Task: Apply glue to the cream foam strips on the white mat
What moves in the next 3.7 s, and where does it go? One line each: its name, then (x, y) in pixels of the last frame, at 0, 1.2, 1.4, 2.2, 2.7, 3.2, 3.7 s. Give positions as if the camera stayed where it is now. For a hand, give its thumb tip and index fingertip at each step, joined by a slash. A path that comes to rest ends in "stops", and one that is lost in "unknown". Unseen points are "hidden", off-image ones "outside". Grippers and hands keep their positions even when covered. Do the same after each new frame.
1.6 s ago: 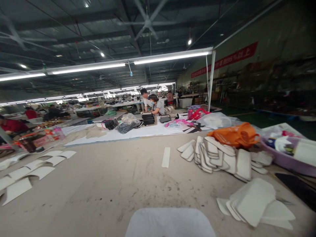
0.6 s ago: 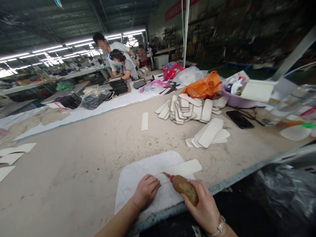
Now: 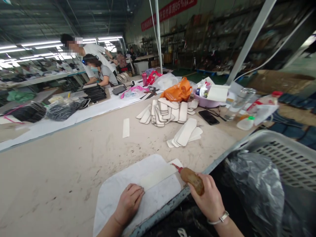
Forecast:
amber glue bottle with red nozzle: (191, 178) (166, 197) (174, 195) (171, 192) (198, 177) (202, 177) (195, 186)
right hand: (191, 184)/(196, 175) (169, 204)/(170, 190) (177, 201)/(178, 188) (176, 199)/(175, 186) (199, 183)/(205, 175) (202, 182)/(208, 174) (197, 191)/(202, 181)

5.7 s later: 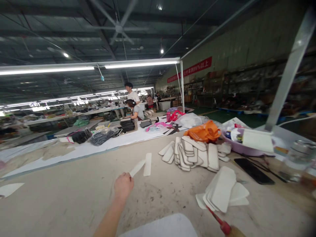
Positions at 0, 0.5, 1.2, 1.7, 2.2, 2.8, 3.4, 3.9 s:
amber glue bottle with red nozzle: hidden hidden (188, 203) (176, 192) (179, 195) (176, 197) (176, 198) (176, 195)
cream foam strip: (138, 168) (138, 166) (153, 182) (140, 177) (137, 168) (144, 180) (149, 173) (150, 174)
left hand: (130, 178)/(130, 180) (127, 178)/(128, 180) (142, 200)/(144, 204) (126, 184)/(128, 190) (121, 170)/(123, 174) (143, 196)/(144, 198) (148, 187)/(149, 189) (151, 188)/(153, 188)

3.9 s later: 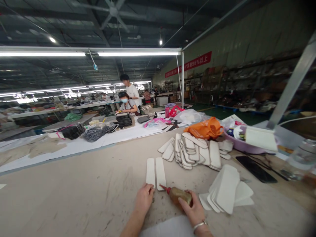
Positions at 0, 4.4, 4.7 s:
cream foam strip: (228, 188) (232, 187) (216, 236)
left hand: (152, 188)/(154, 189) (223, 201)/(221, 202) outside

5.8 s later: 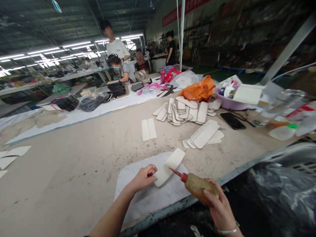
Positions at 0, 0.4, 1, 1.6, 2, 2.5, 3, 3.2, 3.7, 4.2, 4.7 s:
amber glue bottle with red nozzle: (200, 188) (192, 187) (174, 188) (192, 182) (208, 175) (178, 186) (178, 193) (186, 194) (209, 180) (192, 183) (210, 174)
cream foam strip: (169, 167) (173, 175) (172, 171) stops
left hand: (154, 177)/(157, 173) (149, 179)/(152, 176) (152, 188)/(156, 187) (153, 188)/(156, 187) (153, 189)/(156, 186) (153, 189)/(156, 186) (153, 189)/(156, 187) (153, 189)/(156, 186) (153, 189)/(156, 186) (153, 189)/(156, 186) (154, 186)/(155, 189)
right hand: (206, 189)/(207, 181) (196, 191)/(199, 181) (176, 195)/(179, 182) (193, 188)/(197, 177) (208, 180)/(216, 172) (179, 192)/(182, 179) (181, 199)/(182, 186) (188, 199)/(189, 186) (209, 187)/(215, 177) (194, 190)/(196, 179) (210, 177)/(218, 170)

